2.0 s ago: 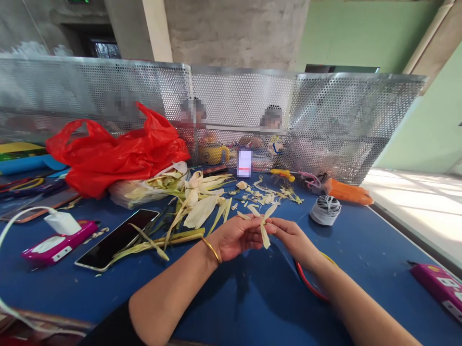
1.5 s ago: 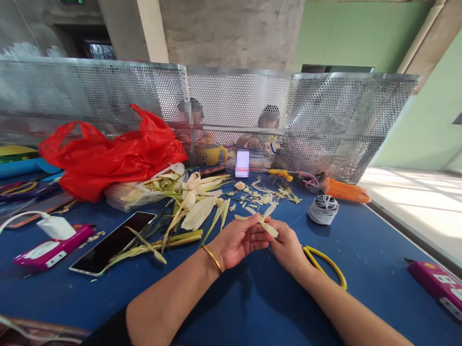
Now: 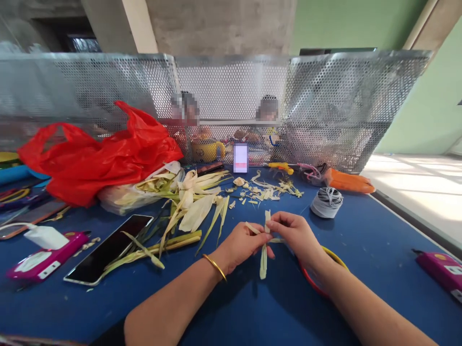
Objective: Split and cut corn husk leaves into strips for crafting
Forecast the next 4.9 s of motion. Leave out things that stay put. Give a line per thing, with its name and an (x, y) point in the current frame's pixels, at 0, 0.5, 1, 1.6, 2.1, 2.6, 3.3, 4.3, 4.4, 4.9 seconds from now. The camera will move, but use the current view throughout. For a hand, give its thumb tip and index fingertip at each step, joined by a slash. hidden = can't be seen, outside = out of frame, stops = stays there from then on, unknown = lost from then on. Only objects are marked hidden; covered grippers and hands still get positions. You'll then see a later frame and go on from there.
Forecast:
cross-shaped corn husk craft: (266, 242) (254, 216) (258, 222) (260, 218) (255, 219) (256, 218) (257, 219) (258, 219) (259, 219) (268, 220)
flat pale corn husk leaf: (197, 213) (197, 213) (197, 213) (197, 213) (197, 213) (197, 213) (197, 213) (240, 224) (237, 231) (246, 234)
curled corn husk bunch: (188, 189) (188, 189) (188, 189) (188, 189) (189, 188) (189, 180) (190, 171) (200, 198) stops
left hand: (279, 235)/(273, 247) (253, 209)/(260, 213) (269, 223)/(270, 228) (257, 232)/(254, 206) (184, 196)/(179, 198) (187, 190)/(185, 192) (190, 166)/(194, 165) (243, 217)/(247, 220) (247, 212)/(247, 216) (239, 226)/(253, 223)
right hand: (266, 222)/(270, 229) (261, 223)/(268, 239) (270, 218)/(270, 219) (270, 218)/(269, 220) (259, 232)/(259, 219) (260, 232)/(259, 224) (261, 231)/(260, 223) (264, 227)/(262, 222) (266, 224)/(263, 220) (267, 223)/(264, 219)

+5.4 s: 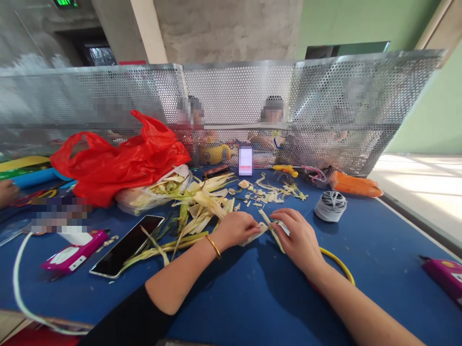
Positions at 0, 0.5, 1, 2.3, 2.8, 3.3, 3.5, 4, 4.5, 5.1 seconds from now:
red and yellow scissors: (322, 252) (322, 252) (322, 252) (322, 252) (322, 252) (322, 252) (322, 252) (322, 252) (322, 252) (307, 251)
flat pale corn husk leaf: (256, 232) (267, 223) (269, 222) (275, 218) (273, 213) (273, 216) (278, 220) (271, 219) (272, 226) (255, 222)
left hand: (260, 229)/(255, 234) (267, 221)/(265, 235) (268, 215)/(264, 212) (265, 220)/(261, 226) (258, 212)/(252, 221) (267, 206)/(263, 200) (286, 218)/(278, 222) (279, 214)/(274, 220) (283, 214)/(279, 223) (270, 202)/(267, 206)
right hand: (274, 223)/(269, 219) (272, 220)/(273, 229) (269, 220)/(277, 233) (290, 207)/(290, 212) (292, 206)/(292, 207) (290, 206)/(291, 212) (283, 210)/(286, 216) (294, 201)/(294, 208) (283, 212)/(286, 223) (326, 267)/(314, 253)

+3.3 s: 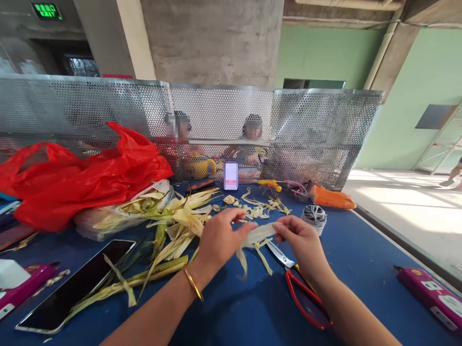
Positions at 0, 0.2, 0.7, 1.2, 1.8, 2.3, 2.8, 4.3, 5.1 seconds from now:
red and yellow scissors: (292, 272) (292, 272) (292, 272) (292, 272) (293, 270) (310, 250) (285, 232) (282, 241) (282, 241)
flat pale corn husk leaf: (258, 235) (263, 239) (256, 238) (257, 245) (240, 242) (243, 219) (240, 215) (260, 234) (237, 215)
left hand: (251, 223)/(247, 216) (271, 236)/(263, 239) (264, 232)/(259, 238) (268, 231)/(264, 241) (255, 218)/(253, 223) (250, 211)/(249, 214) (248, 206)/(247, 209) (264, 208)/(261, 214) (242, 193)/(238, 204)
right hand: (274, 223)/(276, 228) (268, 227)/(271, 233) (278, 217)/(278, 224) (268, 229)/(271, 240) (313, 286)/(300, 272) (311, 268)/(301, 246) (278, 245)/(277, 226) (258, 211)/(265, 216) (262, 235)/(267, 238)

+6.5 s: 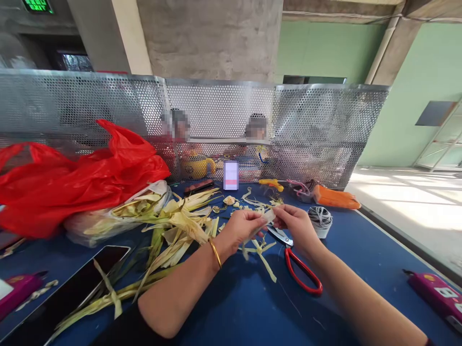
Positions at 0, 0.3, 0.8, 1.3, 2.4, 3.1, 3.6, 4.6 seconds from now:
red and yellow scissors: (292, 250) (294, 248) (297, 244) (297, 234) (280, 232) (279, 242) (279, 242) (285, 237)
flat pale corn husk leaf: (263, 221) (257, 212) (252, 210) (246, 206) (248, 217) (257, 215) (254, 209) (254, 213)
left hand: (270, 220)/(267, 225) (259, 215)/(257, 221) (256, 210)/(253, 216) (248, 206)/(248, 212) (255, 210)/(252, 215) (261, 201)/(259, 206) (247, 202)/(246, 208) (256, 212)/(256, 219)
right hand: (271, 204)/(273, 216) (300, 256)/(298, 250) (316, 258)/(301, 238) (294, 250)/(288, 231) (274, 236)/(272, 228) (259, 208)/(252, 221) (265, 212)/(272, 221) (295, 237)/(292, 232)

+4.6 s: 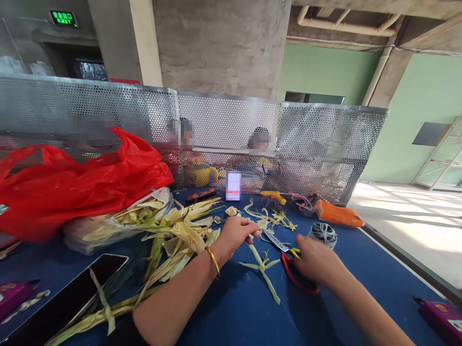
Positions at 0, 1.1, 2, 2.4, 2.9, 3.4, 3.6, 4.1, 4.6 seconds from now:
flat pale corn husk leaf: (258, 228) (256, 228) (258, 228) (265, 232) (276, 251) (265, 235) (268, 246) (254, 243) (258, 243)
left hand: (261, 227)/(260, 234) (252, 220)/(254, 224) (255, 223)/(255, 227) (272, 232)/(267, 232) (278, 256)/(278, 249) (252, 222)/(252, 234) (258, 243)/(262, 260) (264, 260)/(259, 264) (263, 260)/(259, 261)
right hand: (298, 255)/(295, 249) (280, 258)/(276, 243) (277, 250)/(277, 241) (287, 244)/(281, 237) (282, 252)/(276, 256) (284, 247)/(281, 249) (275, 257)/(272, 259) (265, 272)/(255, 273) (262, 263)/(266, 269)

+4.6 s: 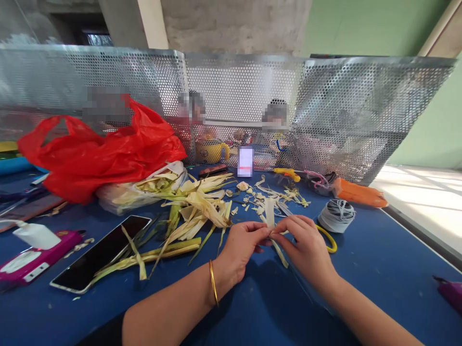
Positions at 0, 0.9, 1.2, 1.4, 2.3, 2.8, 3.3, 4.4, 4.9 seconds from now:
left hand: (274, 229)/(270, 230) (273, 228)/(269, 229) (271, 231)/(268, 232) (270, 232)/(267, 233) (275, 227)/(275, 230) (281, 233)/(276, 233) (283, 231)/(274, 233) (281, 227)/(279, 233) (282, 227)/(278, 234)
right hand: (273, 232)/(277, 237) (277, 233)/(272, 235) (278, 233)/(269, 236) (279, 234)/(269, 239) (276, 229)/(278, 232) (277, 230)/(281, 235) (276, 228)/(278, 236) (282, 227)/(281, 232) (284, 224)/(286, 223)

